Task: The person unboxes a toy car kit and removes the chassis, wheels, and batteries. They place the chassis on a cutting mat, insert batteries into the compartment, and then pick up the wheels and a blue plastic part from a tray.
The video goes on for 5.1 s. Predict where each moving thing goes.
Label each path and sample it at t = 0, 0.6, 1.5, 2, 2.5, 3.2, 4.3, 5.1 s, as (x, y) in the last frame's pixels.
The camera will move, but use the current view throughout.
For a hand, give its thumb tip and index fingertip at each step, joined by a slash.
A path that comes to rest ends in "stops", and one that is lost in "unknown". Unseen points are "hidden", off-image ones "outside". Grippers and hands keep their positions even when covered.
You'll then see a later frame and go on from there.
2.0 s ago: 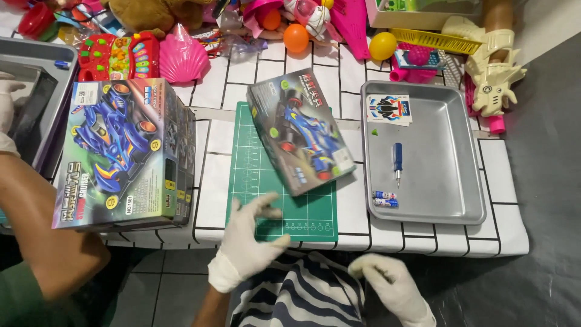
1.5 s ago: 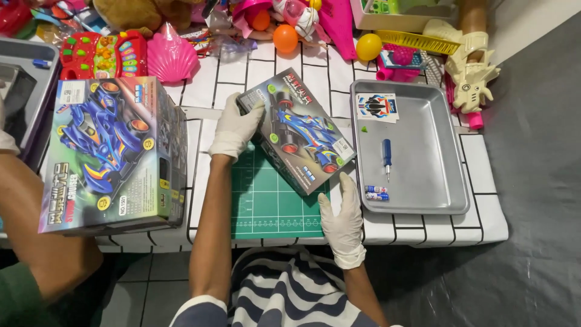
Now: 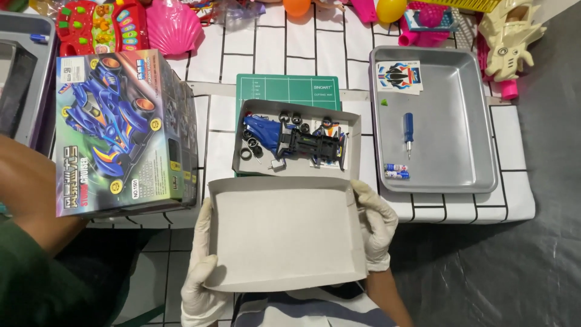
printed toy car box lid: (285, 234) (264, 256) (284, 213) (293, 201) (285, 212) (305, 196) (308, 193) (305, 172)
grey cardboard box base: (297, 141) (300, 141) (324, 115) (345, 100) (320, 89) (297, 87) stops
left hand: (211, 258)/(209, 199) (195, 278)/(193, 225) (217, 228)/(208, 196) (234, 213)/(217, 182) (213, 226)/(198, 188) (240, 194)/(237, 167) (233, 181)/(232, 159) (230, 163)/(234, 146)
right hand: (367, 209)/(361, 201) (357, 157)/(367, 140) (386, 148)/(394, 126) (393, 129)/(403, 117) (361, 121)/(363, 111) (328, 63)/(304, 21) (319, 54)/(320, 7) (318, 58)/(312, 41)

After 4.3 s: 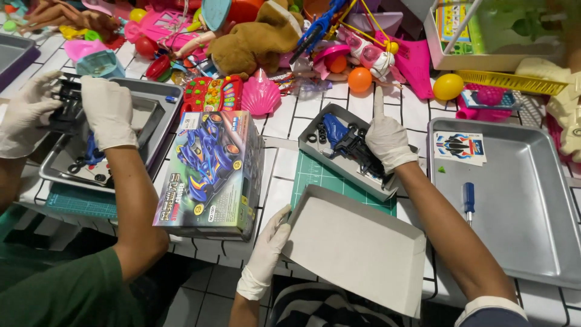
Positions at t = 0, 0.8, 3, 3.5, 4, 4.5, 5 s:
printed toy car box lid: (356, 250) (354, 229) (333, 215) (340, 211) (335, 217) (338, 209) (341, 209)
grey cardboard box base: (352, 151) (352, 151) (570, 188) (561, 191) (580, 173) (568, 155) outside
left hand: (288, 225)/(288, 205) (287, 208)/(292, 194) (284, 221)/(283, 195) (290, 211)/(280, 195) (280, 221)/(273, 202) (285, 211)/(276, 195) (289, 213)/(278, 195)
right hand: (376, 125)/(380, 89) (375, 128)/(371, 114) outside outside outside outside outside

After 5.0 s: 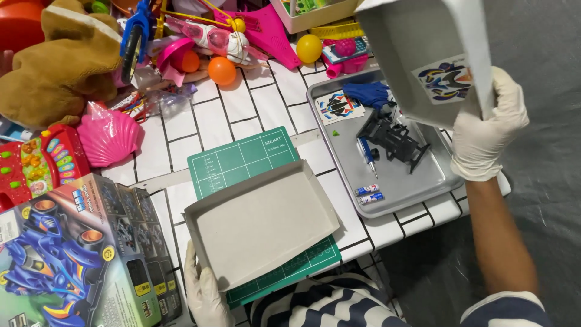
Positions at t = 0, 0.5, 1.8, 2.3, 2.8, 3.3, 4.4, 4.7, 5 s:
printed toy car box lid: (262, 224) (261, 225) (271, 228) (267, 232) (258, 189) (229, 130) (223, 130) stops
grey cardboard box base: (423, 59) (348, 88) (272, 223) (266, 228) (254, 182) (223, 114) (217, 115) stops
green cutting mat: (250, 173) (250, 173) (250, 173) (250, 173) (250, 173) (250, 173) (250, 173) (264, 215) (261, 217)
left hand: (207, 267)/(189, 245) (209, 272)/(185, 250) (216, 265)/(202, 245) (210, 269)/(191, 250) (197, 289)/(186, 259) (214, 267)/(208, 253) (291, 296)/(229, 251) (291, 296)/(227, 250) (285, 297)/(220, 253)
right hand: (479, 90)/(481, 80) (397, 99)/(403, 75) (270, 181)/(259, 169) (272, 192)/(260, 171) (272, 208)/(265, 206) (238, 129)/(238, 132) (233, 133)/(241, 135) (232, 139)/(239, 141) (231, 136)/(235, 141)

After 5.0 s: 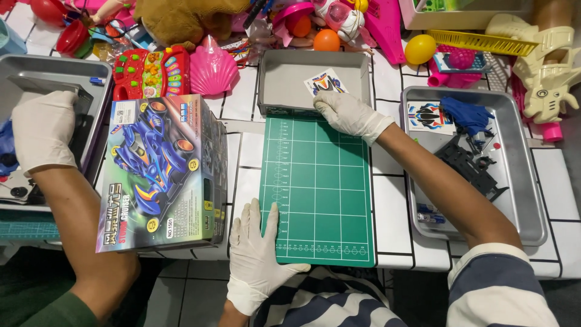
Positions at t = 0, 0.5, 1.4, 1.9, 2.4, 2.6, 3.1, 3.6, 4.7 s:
left hand: (313, 268)/(274, 204) (313, 269)/(274, 204) (309, 264)/(272, 206) (302, 268)/(267, 213) (302, 262)/(267, 211) (303, 262)/(268, 211) (304, 262)/(270, 213) (302, 267)/(269, 218) (303, 260)/(269, 214)
right hand: (319, 105)/(320, 112) (336, 84)/(328, 92) (357, 146)/(364, 132) (356, 166)/(362, 141) (357, 166)/(356, 136) (368, 133)/(365, 124) (369, 115)/(363, 113) (368, 115)/(361, 113) (364, 117)/(361, 97)

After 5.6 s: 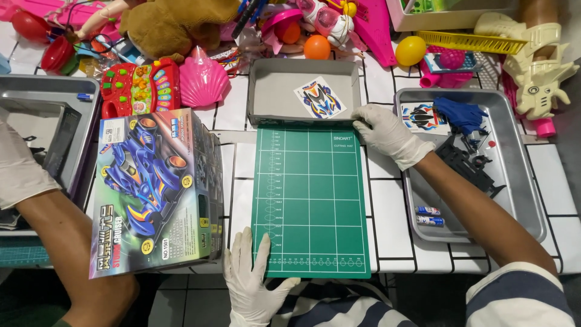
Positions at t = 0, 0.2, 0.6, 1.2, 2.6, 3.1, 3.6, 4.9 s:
black toy car chassis: (469, 168) (469, 168) (469, 168) (469, 168) (314, 185) (324, 183) (316, 184) (315, 195)
left hand: (302, 276)/(266, 235) (303, 273)/(267, 232) (306, 272)/(269, 231) (307, 280)/(264, 234) (302, 272)/(267, 233) (315, 216)/(295, 183) (322, 231)/(300, 203) (334, 229)/(296, 179)
right hand: (357, 123)/(352, 119) (357, 124)/(350, 113) (361, 123)/(353, 104) (467, 142)/(471, 132) (334, 168)/(323, 145) (508, 137)/(499, 129) (500, 158)/(484, 148) (316, 166)/(296, 159)

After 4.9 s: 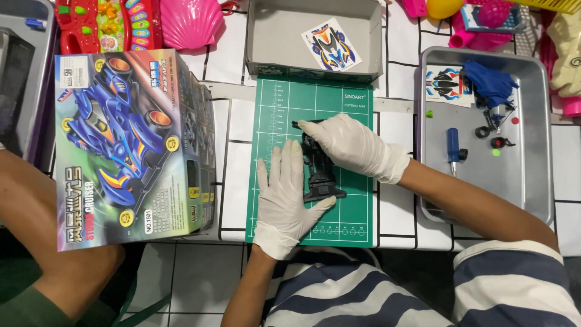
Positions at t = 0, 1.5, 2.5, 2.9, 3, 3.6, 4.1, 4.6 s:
right hand: (321, 130)/(299, 121) (310, 145)/(312, 132) (326, 135)/(321, 133) (316, 141)/(321, 139) (317, 142)/(322, 139) (317, 137)/(319, 135) (321, 148)/(312, 144) (391, 107)/(386, 93)

